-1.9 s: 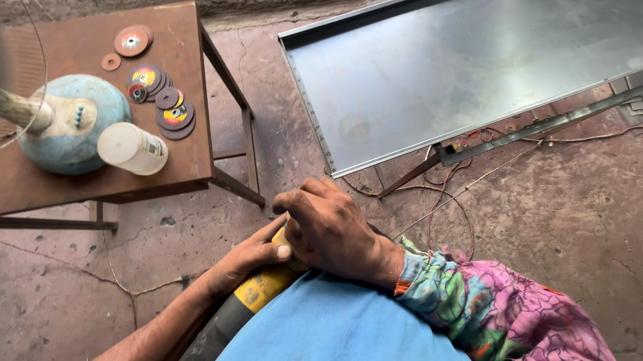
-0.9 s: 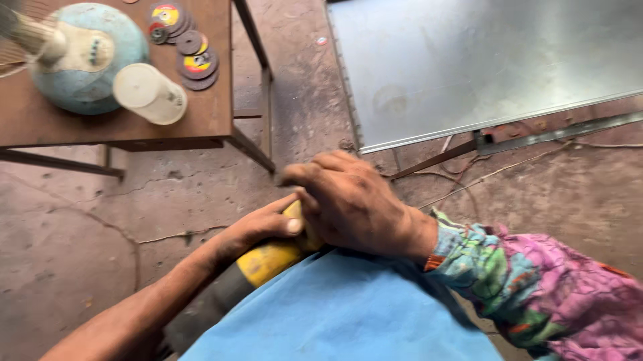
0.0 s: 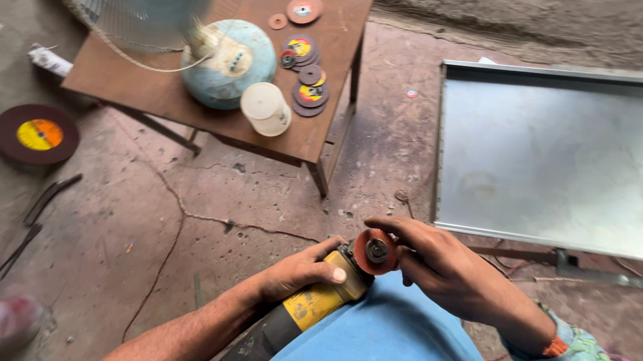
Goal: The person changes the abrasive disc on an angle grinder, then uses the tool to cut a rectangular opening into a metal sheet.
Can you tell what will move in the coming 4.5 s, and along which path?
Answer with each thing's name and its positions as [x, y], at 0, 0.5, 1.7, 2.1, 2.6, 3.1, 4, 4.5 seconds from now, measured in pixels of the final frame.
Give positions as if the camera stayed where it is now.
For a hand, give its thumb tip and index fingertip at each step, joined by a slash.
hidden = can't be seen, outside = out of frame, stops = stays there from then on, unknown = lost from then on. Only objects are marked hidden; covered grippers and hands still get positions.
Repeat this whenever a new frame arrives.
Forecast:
yellow and black angle grinder: [309, 304] [305, 272] [300, 242] [299, 239] [303, 250] [307, 246] [306, 250] [318, 295]
small worn orange disc: [375, 251] [355, 190] [326, 141] [317, 134] [357, 146] [307, 60] stops
large maroon cutting disc: [310, 92] [310, 92] [310, 92] [310, 92] [310, 92] [314, 113] [305, 73] [373, 224]
metal lock nut: [377, 250] [358, 207] [340, 174] [333, 166] hidden hidden hidden hidden
left hand: [340, 274]/[357, 251] [329, 236]/[345, 225] [317, 204]/[332, 206] [313, 201]/[328, 203] [299, 230]/[305, 225] [294, 234]/[288, 233] [297, 234]/[291, 230] [336, 264]/[355, 237]
right hand: [389, 261]/[368, 218] [370, 214]/[344, 186] [342, 185]/[325, 165] [332, 175]/[317, 160] [368, 154]/[367, 160] [324, 119]/[323, 122] [318, 60]/[325, 71] [406, 213]/[407, 227]

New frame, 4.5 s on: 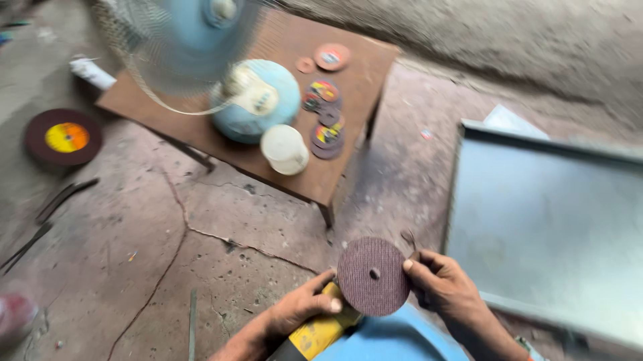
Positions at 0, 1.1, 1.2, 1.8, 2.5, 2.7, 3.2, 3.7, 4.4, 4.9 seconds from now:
yellow and black angle grinder: [315, 335] outside outside outside outside outside outside outside outside outside
large maroon cutting disc: [374, 275] outside outside outside outside outside outside outside outside outside
left hand: [336, 306]/[356, 278] outside outside outside outside outside outside outside outside outside
right hand: [407, 262]/[408, 276] outside outside outside outside outside outside outside outside outside

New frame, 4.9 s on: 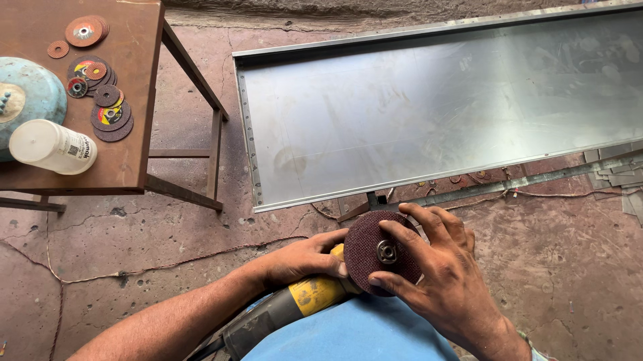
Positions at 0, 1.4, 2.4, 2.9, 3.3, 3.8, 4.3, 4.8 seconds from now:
yellow and black angle grinder: [315, 295] [313, 293] [313, 296] [311, 288] [310, 288] [310, 286] [306, 286] [311, 281]
large maroon cutting disc: [384, 253] [383, 254] [381, 255] [371, 240] [372, 242] [371, 242] [362, 251] [366, 229]
metal lock nut: [387, 252] [385, 253] [387, 249] [374, 235] [373, 238] [374, 238] hidden hidden
left hand: [345, 272]/[362, 232] [345, 272]/[361, 236] [344, 274]/[361, 233] [339, 260]/[353, 225] [337, 262]/[348, 226] [340, 261]/[352, 231] [339, 255]/[359, 233] [333, 244]/[353, 226]
right hand: [373, 283]/[386, 227] [376, 300]/[383, 246] [374, 275]/[356, 227] [360, 249]/[347, 205] [375, 248]/[371, 206] [363, 239]/[390, 239] [355, 287]/[332, 247] [343, 263]/[338, 207]

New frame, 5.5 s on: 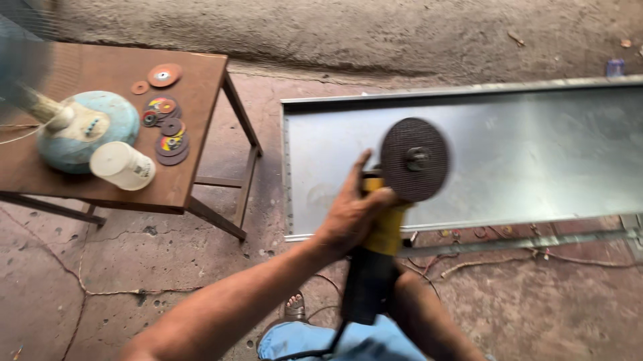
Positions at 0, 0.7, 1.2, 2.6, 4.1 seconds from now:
yellow and black angle grinder: [382, 233] [518, 224] [573, 211] [403, 218] [372, 223]
large maroon cutting disc: [415, 159] [591, 183] [564, 134] [400, 172] [355, 192]
metal lock nut: [417, 158] hidden hidden [397, 173] [353, 193]
left hand: [390, 192]/[375, 151] [455, 243]/[443, 145] [280, 300]/[273, 277] [299, 177]/[288, 176] [302, 191]/[311, 201]
right hand: [408, 281]/[368, 264] [517, 237]/[527, 188] [559, 204]/[558, 177] [390, 200]/[402, 204] [356, 213]/[374, 210]

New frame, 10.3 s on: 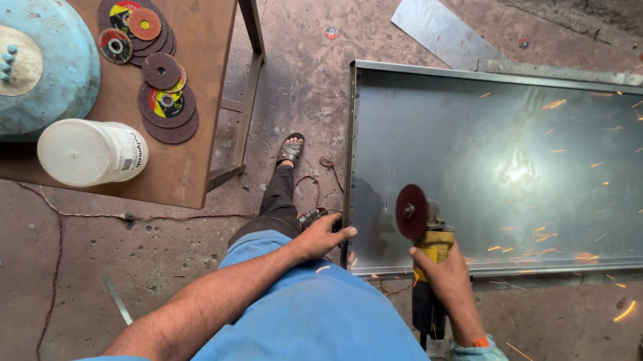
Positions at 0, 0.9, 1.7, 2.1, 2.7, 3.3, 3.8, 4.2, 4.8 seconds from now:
yellow and black angle grinder: [432, 266] [423, 261] [425, 262] [425, 261] [432, 262] [425, 258] stops
large maroon cutting disc: [411, 212] [396, 212] [396, 211] [397, 210] [409, 208] [396, 208] stops
metal lock nut: [408, 211] [393, 212] [392, 210] [393, 208] [406, 208] [393, 208] stops

